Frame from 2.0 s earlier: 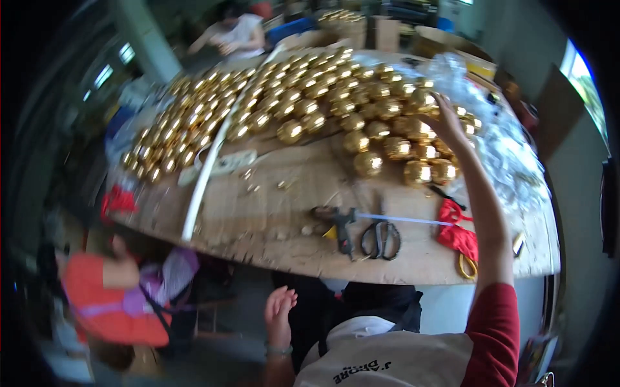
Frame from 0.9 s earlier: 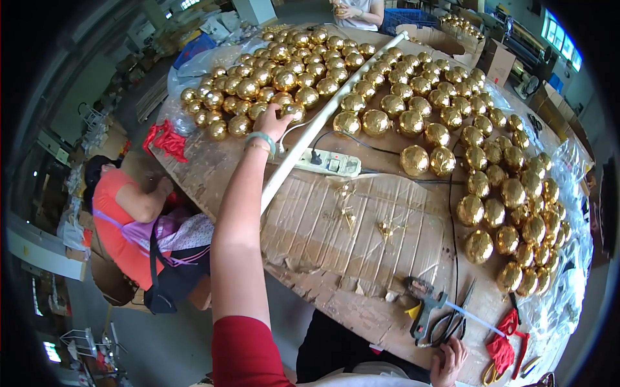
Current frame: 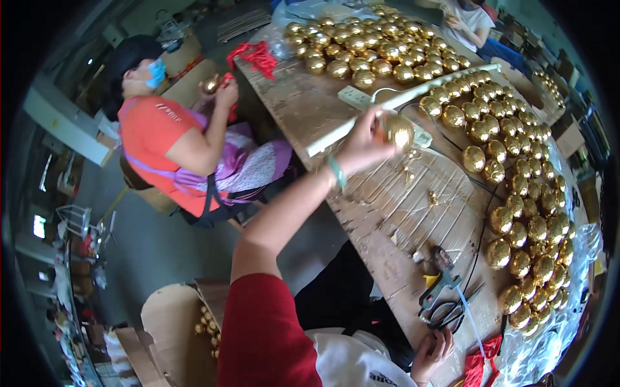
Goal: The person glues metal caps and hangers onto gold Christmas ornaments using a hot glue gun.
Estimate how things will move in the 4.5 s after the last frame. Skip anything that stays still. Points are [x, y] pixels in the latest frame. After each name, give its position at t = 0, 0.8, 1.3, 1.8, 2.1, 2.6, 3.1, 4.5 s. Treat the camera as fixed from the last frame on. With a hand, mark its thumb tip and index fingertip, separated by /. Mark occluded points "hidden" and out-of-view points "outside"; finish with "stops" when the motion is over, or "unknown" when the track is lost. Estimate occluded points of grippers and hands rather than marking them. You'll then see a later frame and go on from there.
gold ball ornament: [395, 133] [240, 255] [339, 327] [324, 303] [346, 295] [374, 276] [384, 282] [387, 283]
hot glue gun: [444, 276] [444, 276] [444, 276] [445, 271] [443, 272] [444, 306] [412, 333] [410, 332]
left hand: [394, 148]/[386, 111] [264, 263]/[240, 213] [341, 329]/[338, 296] [325, 311]/[319, 275] [347, 307]/[343, 270] [375, 294]/[379, 258] [380, 297]/[390, 264] [380, 295]/[392, 267]
right hand: [428, 340]/[437, 331] [436, 296]/[453, 294] [433, 294]/[452, 292] [427, 277]/[446, 283] [424, 278]/[441, 286] [421, 319]/[436, 301] [394, 344]/[406, 333] [395, 346]/[412, 335]

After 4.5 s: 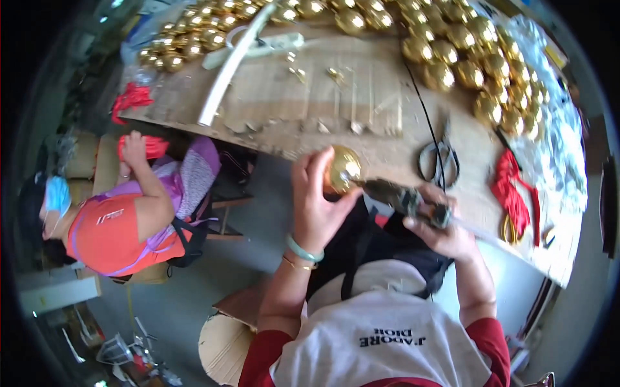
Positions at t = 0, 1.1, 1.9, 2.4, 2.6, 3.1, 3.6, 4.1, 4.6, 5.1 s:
gold ball ornament: [340, 169] [276, 159] [347, 204] [301, 205] [314, 202] [296, 221] [302, 213] [316, 215] [326, 197] [365, 218]
hot glue gun: [405, 201] [438, 187] [419, 126] [406, 132] stops
gold cap with hanger loop: [291, 57] [291, 57] [291, 57] [291, 57] [291, 57] [297, 61] [297, 53] [347, 59] [353, 106] [382, 187]
left hand: [350, 190]/[332, 152] [295, 170]/[253, 143] [358, 225]/[334, 184] [316, 222]/[284, 191] [331, 221]/[301, 186] [312, 236]/[283, 209] [318, 230]/[289, 201] [330, 233]/[302, 201] [330, 222]/[312, 168] [345, 245]/[357, 177]
right hand: [405, 227]/[413, 205] [432, 211]/[427, 190] [424, 127]/[403, 134] [425, 163]/[421, 157] [370, 108]/[366, 98] [310, 61]/[305, 60] [315, 49]/[313, 49] [336, 52]/[335, 51] [359, 87]/[357, 90] [401, 172]/[396, 171]

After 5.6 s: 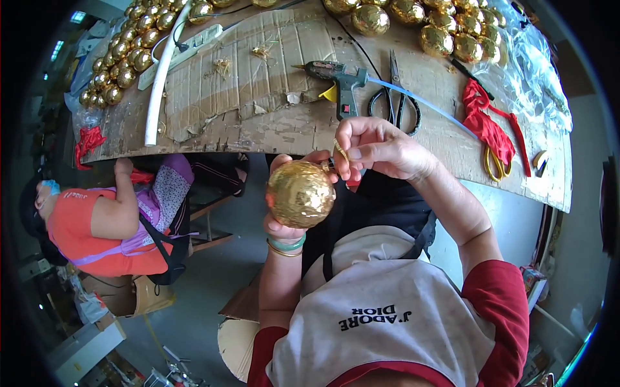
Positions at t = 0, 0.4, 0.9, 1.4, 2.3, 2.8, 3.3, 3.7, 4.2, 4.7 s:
gold ball ornament: [300, 193] [297, 192] [308, 192] [320, 162] [322, 170] [337, 194] [336, 167] [340, 163] stops
gold cap with hanger loop: [327, 166] [323, 162] [334, 166] [347, 149] [353, 145] [348, 161] [358, 149] [355, 159] stops
left hand: [272, 232]/[288, 151] [264, 231]/[282, 148] [287, 225]/[293, 144] [341, 183]/[304, 134] [342, 195]/[308, 139] [330, 230]/[331, 149] [354, 193]/[328, 139] [354, 182]/[332, 136] [356, 181]/[336, 135] [358, 183]/[339, 137]
right hand: [351, 154]/[347, 151] [359, 152]/[347, 146] [339, 166]/[334, 162] [372, 144]/[363, 137] [368, 148]/[363, 139] [365, 166]/[357, 157] [382, 149]/[378, 140] [380, 160]/[373, 149] [377, 165]/[372, 153] [376, 170]/[367, 157]

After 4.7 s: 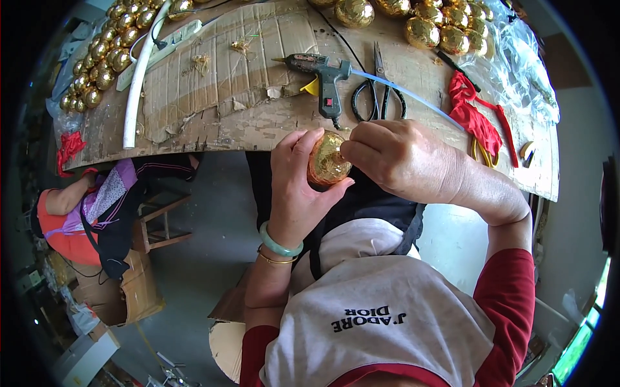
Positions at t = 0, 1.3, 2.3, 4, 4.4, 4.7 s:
gold ball ornament: [327, 159] [325, 165] [324, 166] [316, 152] [312, 159] [323, 27]
left hand: [343, 178]/[322, 131] [344, 182]/[317, 137] [344, 184]/[321, 139] [345, 179]/[299, 135] [324, 186]/[284, 130] [303, 181]/[278, 143]
right hand: [362, 164]/[352, 151] [342, 161]/[343, 156] [342, 175]/[347, 163] [373, 173]/[340, 112] [328, 195]/[296, 129] [326, 45]/[321, 8]

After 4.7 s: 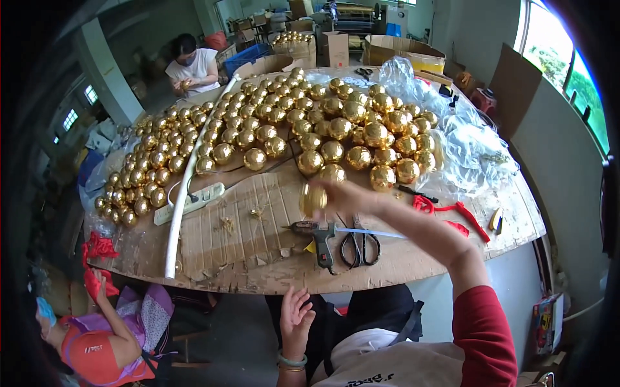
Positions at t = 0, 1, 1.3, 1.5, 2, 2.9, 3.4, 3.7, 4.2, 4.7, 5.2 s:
hot glue gun: [319, 234] [319, 234] [319, 234] [319, 234] [319, 234] [319, 234] [324, 227] [320, 234] [318, 283] [330, 281] [333, 281]
gold ball ornament: [158, 197] [158, 197] [158, 197] [158, 197] [152, 189] [238, 290] [262, 296] [263, 302] [270, 295] [275, 293] [275, 292]
left hand: [314, 310]/[293, 286] [249, 278]/[245, 266] [195, 227]/[191, 218] [168, 201]/[157, 194] [164, 193]/[153, 185] [222, 295]/[251, 268] [247, 299]/[273, 280] [245, 307]/[270, 286] [247, 300]/[279, 279] stops
right hand: [316, 214]/[310, 182] [368, 275]/[362, 264] [369, 277]/[361, 263] [369, 276]/[362, 266] [366, 283]/[363, 271] [342, 249]/[352, 243] [323, 246]/[343, 235] [328, 253]/[338, 238] [334, 300]/[321, 285] [337, 298]/[340, 284] [339, 298]/[336, 284]

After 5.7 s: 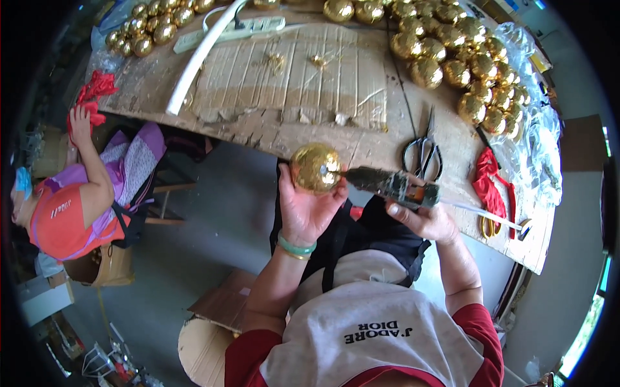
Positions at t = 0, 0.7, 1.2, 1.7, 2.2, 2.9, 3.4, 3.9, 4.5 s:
hot glue gun: [390, 185] [383, 122] stops
gold ball ornament: [316, 167] [300, 178] [296, 178] [276, 187] [296, 186] [284, 186] [320, 185] [326, 187] [330, 186]
gold cap with hanger loop: [317, 61] [317, 61] [317, 61] [318, 56] [355, 71] [326, 82] [354, 183] [360, 189] [362, 186]
gold cap with hanger loop: hidden [317, 66] [317, 66] [319, 59] [322, 68] [328, 86] stops
left hand: [273, 166]/[323, 152] [265, 174]/[314, 165] [262, 175]/[306, 162] [244, 187]/[289, 173] [260, 183]/[308, 172] [246, 185]/[297, 168] [277, 174]/[336, 161] [284, 177]/[343, 166] [292, 180]/[334, 168]
right hand: [386, 213]/[384, 191] [395, 128]/[377, 134] [350, 72]/[348, 64] [312, 45]/[313, 41] [349, 48]/[343, 42] [329, 62]/[325, 59] [362, 191]/[357, 176] [377, 192]/[371, 184] [382, 190]/[375, 183]

